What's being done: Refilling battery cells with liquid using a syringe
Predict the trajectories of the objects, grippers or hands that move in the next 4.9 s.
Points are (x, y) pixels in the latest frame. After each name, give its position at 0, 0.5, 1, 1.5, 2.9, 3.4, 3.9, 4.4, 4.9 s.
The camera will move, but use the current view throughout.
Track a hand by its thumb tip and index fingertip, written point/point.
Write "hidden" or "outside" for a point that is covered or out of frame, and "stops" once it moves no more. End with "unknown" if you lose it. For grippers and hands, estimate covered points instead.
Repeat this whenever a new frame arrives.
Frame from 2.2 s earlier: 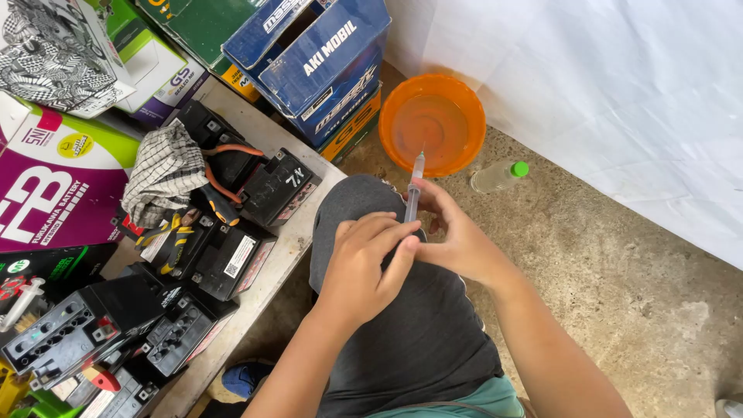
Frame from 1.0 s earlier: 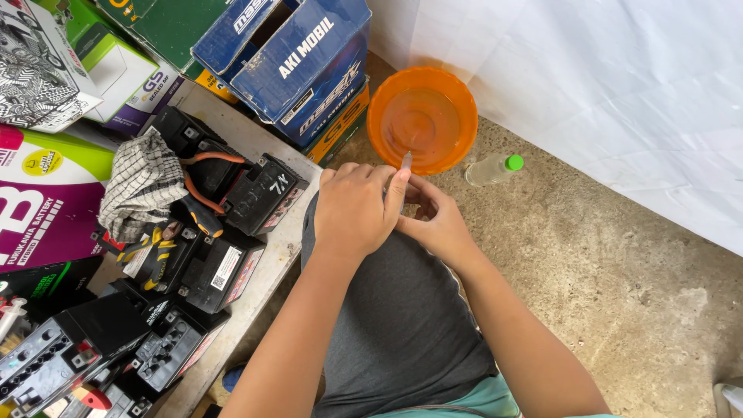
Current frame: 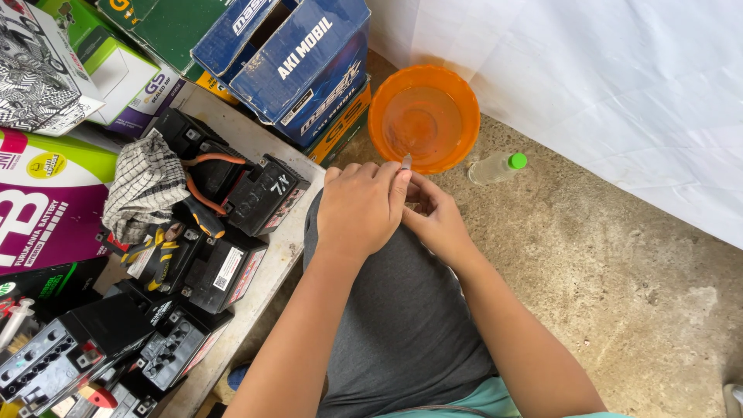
clear plastic syringe with green needle hub: (405, 164) (404, 166) (406, 160) (405, 162) (405, 164) (405, 164) (400, 164) (351, 172) (67, 240)
left hand: (403, 174)/(395, 173) (410, 181)/(399, 159) (406, 181)/(394, 173) (405, 178)/(391, 182) (405, 175)/(386, 188) (403, 174)/(384, 189) (399, 179)/(381, 191) (327, 218)/(321, 188) (6, 372)/(1, 342)
right hand: (393, 202)/(392, 170) (397, 200)/(391, 170) (396, 199)/(391, 173) (393, 201)/(389, 175) (396, 202)/(391, 180) (396, 197)/(391, 182) (392, 197)/(391, 182) (361, 198)/(361, 173) (56, 237)/(63, 191)

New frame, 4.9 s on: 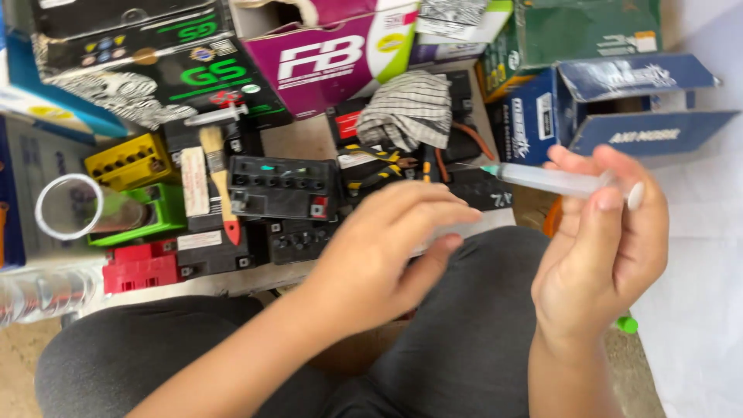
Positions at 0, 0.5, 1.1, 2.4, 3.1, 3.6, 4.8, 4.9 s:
clear plastic syringe with green needle hub: (557, 182) (269, 94) (261, 111) (243, 129) (237, 146) (230, 156) (228, 127) (232, 129)
left hand: (456, 237)/(476, 215) (280, 234)/(276, 137) (286, 231)/(282, 156) (232, 188)/(245, 133) (229, 168)/(246, 141) (250, 181)/(255, 157) (237, 157)/(247, 125) (242, 158)/(251, 129)
right hand: (611, 194)/(608, 157) (265, 33)/(245, 27) (260, 72)/(253, 56) (239, 102)/(235, 85) (223, 133)/(213, 107) (211, 150)/(190, 117) (214, 101)/(205, 85) (218, 104)/(209, 89)

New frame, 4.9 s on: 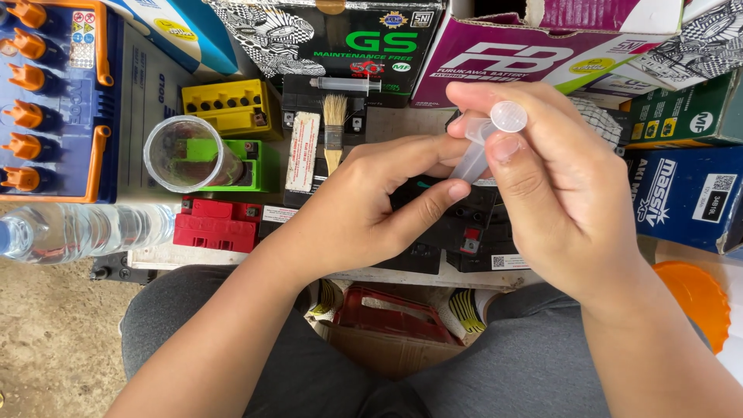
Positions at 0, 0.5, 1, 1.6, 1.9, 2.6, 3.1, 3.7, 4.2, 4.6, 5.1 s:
clear plastic syringe with green needle hub: (475, 156) (475, 151) (473, 151) (468, 152) (471, 147) (471, 141) (471, 141) (473, 141) (469, 145) (473, 145) (476, 144)
left hand: (464, 192)/(488, 158) (464, 188)/(486, 151) (464, 186)/(487, 156) (461, 187)/(481, 161) (463, 184)/(485, 144) (467, 180)/(482, 152) (468, 180)/(480, 158) (466, 182)/(475, 166) (463, 183)/(470, 170) stops
right hand: (502, 133)/(462, 94) (500, 126)/(461, 89) (501, 128)/(460, 88) (489, 132)/(454, 85) (493, 124)/(454, 90) (489, 104)/(458, 107) (488, 100)/(461, 95) (492, 91)/(469, 82) (488, 97)/(468, 84) (497, 91)/(476, 77) (500, 89)/(479, 79)

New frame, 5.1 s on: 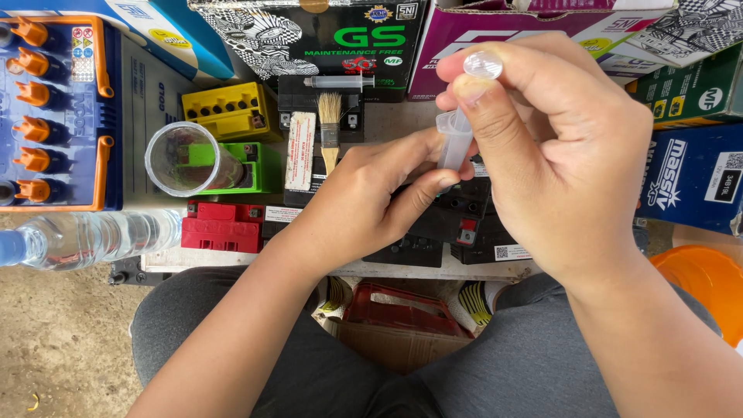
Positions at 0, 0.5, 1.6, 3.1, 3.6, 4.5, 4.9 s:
clear plastic syringe with green needle hub: (457, 135) (459, 132) (462, 126) (471, 122) (474, 129) (505, 134) (649, 240)
left hand: (452, 181)/(458, 165) (452, 181)/(460, 163) (453, 180)/(465, 158) (454, 183)/(468, 155) (456, 186)/(469, 163) (475, 192)/(492, 125) (556, 406)/(546, 243)
right hand: (472, 77)/(454, 69) (474, 63)/(452, 55) (485, 30)/(459, 34) outside (480, 30)/outside (488, 165)/(494, 120) (623, 236)/(684, 220)

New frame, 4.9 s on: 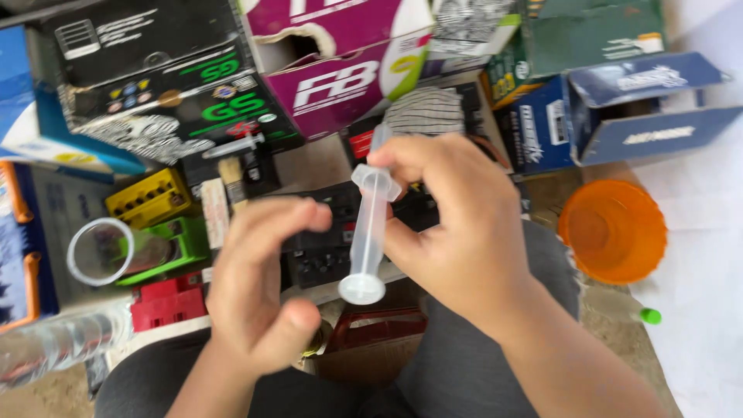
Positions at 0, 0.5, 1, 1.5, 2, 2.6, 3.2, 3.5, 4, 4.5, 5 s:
clear plastic syringe with green needle hub: (375, 186) (591, 242) (661, 264) (650, 266) (621, 268) (612, 262) (611, 261) (614, 262) (628, 260) (624, 235) (619, 213)
left hand: (303, 309)/(310, 210) (560, 312)/(589, 295) (618, 299)/(648, 297) (586, 302)/(595, 309) (572, 297)/(588, 299) (568, 286)/(592, 278) (565, 286)/(588, 274) (565, 286)/(585, 278) (566, 284)/(588, 275) (609, 272)/(643, 233) (635, 249)/(678, 208)
right hand: (368, 189)/(376, 166) (563, 244)/(582, 230) (616, 298)/(652, 252) (622, 307)/(644, 260) (597, 297)/(606, 260) (589, 282)/(595, 255) (589, 276)/(594, 255) (592, 273)/(592, 260) (599, 270)/(605, 261) (616, 271)/(632, 247) (638, 240)/(652, 214)

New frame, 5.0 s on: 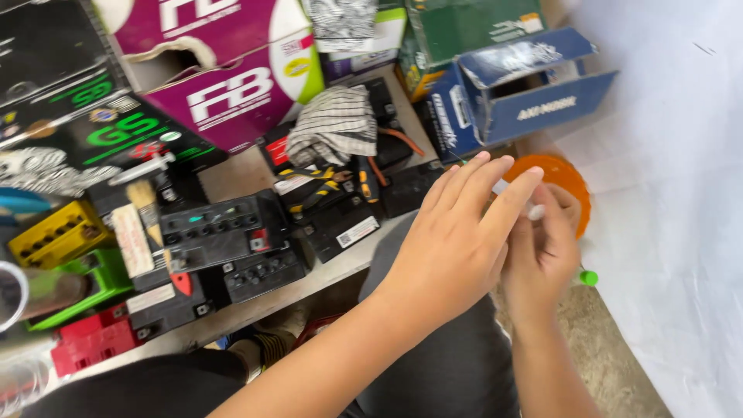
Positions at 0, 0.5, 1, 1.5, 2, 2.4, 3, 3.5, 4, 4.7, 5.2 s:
clear plastic syringe with green needle hub: (503, 188) (258, 155) (105, 163) (116, 162) (116, 170) (118, 176) (119, 195) (105, 210) (122, 193) (114, 188) (115, 190)
left hand: (505, 221)/(530, 177) (101, 188)/(104, 128) (64, 181)/(87, 140) (62, 186)/(82, 143) (73, 189)/(86, 147) (78, 189)/(88, 147) (146, 223)/(98, 148) (140, 234)/(115, 168) (151, 216)/(145, 207) stops
right hand: (522, 211)/(529, 185) (272, 118)/(266, 76) (74, 120)/(86, 108) (87, 126)/(103, 106) (89, 132)/(103, 114) (98, 144)/(101, 127) (74, 184)/(63, 148) (71, 207)/(50, 173) (89, 171)/(91, 157) (74, 160)/(70, 145) (70, 159)/(70, 147)

